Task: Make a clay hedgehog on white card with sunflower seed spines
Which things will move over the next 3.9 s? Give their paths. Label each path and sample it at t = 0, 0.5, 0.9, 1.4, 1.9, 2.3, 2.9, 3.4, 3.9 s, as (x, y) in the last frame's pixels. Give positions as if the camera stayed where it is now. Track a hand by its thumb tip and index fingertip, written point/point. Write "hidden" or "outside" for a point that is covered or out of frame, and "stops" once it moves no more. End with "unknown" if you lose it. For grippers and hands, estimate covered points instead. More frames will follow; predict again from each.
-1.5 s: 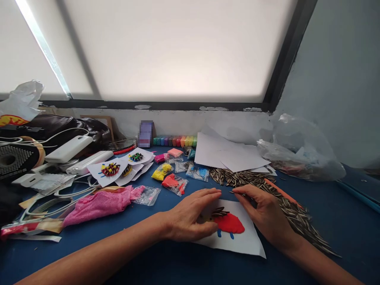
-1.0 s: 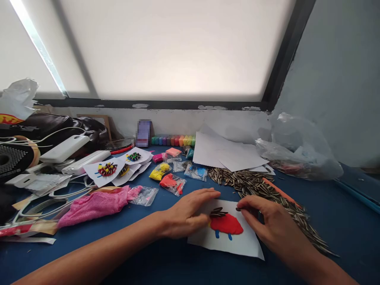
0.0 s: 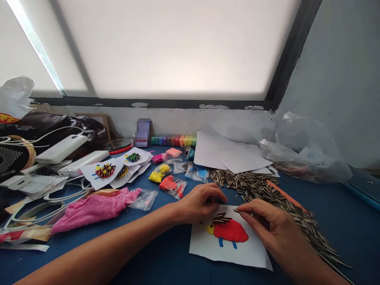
striped sunflower seed: (237, 211) (238, 213) (268, 186) (235, 214) (234, 212) (235, 209) (232, 212) (230, 213) (229, 215)
left hand: (215, 206)/(228, 206) (214, 206)/(228, 206) (220, 208)/(227, 208) (220, 208)/(222, 206) (222, 208)/(223, 208) (219, 207)/(221, 209) (219, 207)/(221, 210) (220, 207)/(224, 210) (218, 206)/(224, 212)
right hand: (242, 210)/(235, 214) (244, 212)/(237, 216) (270, 196)/(263, 191) (241, 215)/(237, 219) (238, 212)/(233, 215) (239, 210)/(232, 213) (239, 212)/(232, 215) (235, 212)/(229, 215) (234, 213)/(228, 217)

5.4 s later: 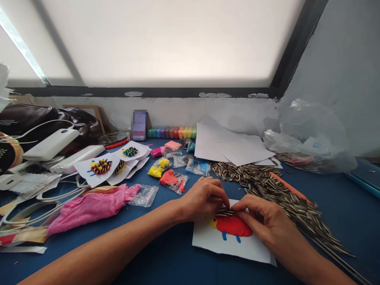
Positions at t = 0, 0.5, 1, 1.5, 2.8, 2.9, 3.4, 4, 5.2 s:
striped sunflower seed: hidden hidden hidden (248, 191) (247, 202) (248, 202) (238, 213) (237, 218) (221, 223)
left hand: (220, 202)/(229, 209) (220, 202)/(230, 209) (222, 202)/(230, 209) (218, 196)/(230, 201) (218, 195)/(226, 200) (218, 195)/(226, 200) (216, 193)/(225, 199) (214, 192)/(225, 197) (213, 237)/(223, 204)
right hand: (238, 210)/(230, 216) (237, 209)/(230, 218) (241, 207)/(230, 210) (254, 191)/(249, 193) (253, 202)/(245, 205) (254, 202)/(247, 206) (247, 212)/(238, 216) (246, 219)/(237, 226) (231, 222)/(224, 229)

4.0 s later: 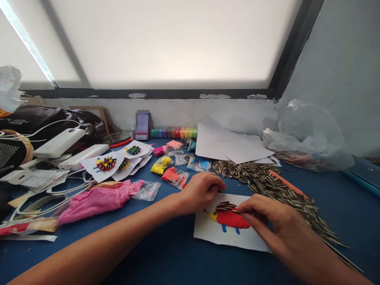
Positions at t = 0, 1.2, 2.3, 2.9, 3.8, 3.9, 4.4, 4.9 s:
striped sunflower seed: (236, 211) (221, 216) (219, 214) (219, 211) hidden hidden hidden hidden
striped sunflower seed: hidden hidden hidden hidden (250, 188) (250, 188) (233, 222) (223, 214)
left hand: (215, 188)/(225, 193) (213, 230)/(222, 199) (213, 230)/(230, 207) (213, 232)/(231, 213) (211, 224)/(231, 197) (210, 222)/(229, 195) (208, 214)/(222, 208) (209, 217)/(220, 211)
right hand: (245, 212)/(237, 219) (230, 214)/(224, 222) (227, 213)/(221, 220) (227, 213)/(220, 219) (258, 189)/(250, 189) (257, 190)/(249, 189) (237, 218)/(233, 223) (229, 215)/(230, 223)

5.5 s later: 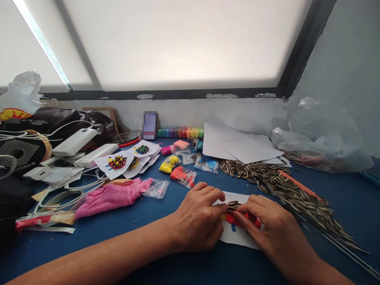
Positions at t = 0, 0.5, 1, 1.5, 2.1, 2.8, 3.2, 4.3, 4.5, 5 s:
striped sunflower seed: hidden hidden hidden hidden hidden (237, 165) (244, 170) (245, 204) (244, 204) (242, 203)
left hand: (219, 218)/(229, 213) (218, 219)/(227, 214) (221, 219)/(234, 195) (223, 229)/(235, 198) (220, 225)/(234, 196) (218, 228)/(235, 195) (227, 232)/(236, 195) (235, 239)/(238, 199) (235, 239)/(240, 201) (235, 238)/(244, 204)
right hand: (236, 208)/(239, 221) (238, 208)/(241, 221) (266, 186)/(260, 185) (257, 182)/(251, 182) (254, 181)/(253, 186) (242, 168)/(238, 169) (246, 170)/(242, 172) (255, 205)/(249, 209) (253, 204)/(247, 208) (250, 205)/(245, 208)

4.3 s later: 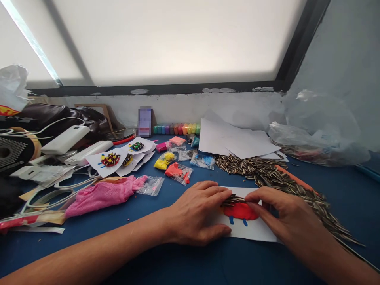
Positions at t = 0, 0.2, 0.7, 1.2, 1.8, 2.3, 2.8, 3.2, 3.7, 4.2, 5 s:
right hand: (251, 200)/(244, 204) (249, 200)/(243, 204) (246, 200)/(240, 204) (243, 197)/(240, 207) (253, 193)/(248, 199) (255, 201)/(237, 197) (256, 201)/(238, 196) (266, 185)/(255, 182) (253, 177)/(249, 179) (255, 173)/(253, 177) (252, 170)/(244, 170)

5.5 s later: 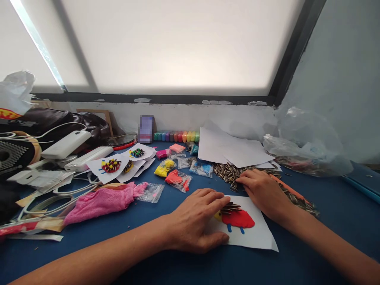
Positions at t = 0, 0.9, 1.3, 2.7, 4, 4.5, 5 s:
striped sunflower seed: (236, 182) (255, 196) (248, 204) (238, 215) (227, 214) stops
right hand: (244, 182)/(235, 184) (259, 196)/(259, 204) (253, 206)/(246, 207) (248, 216)/(240, 217) (237, 216)/(230, 219) (235, 216)/(229, 219) (234, 216)/(227, 221)

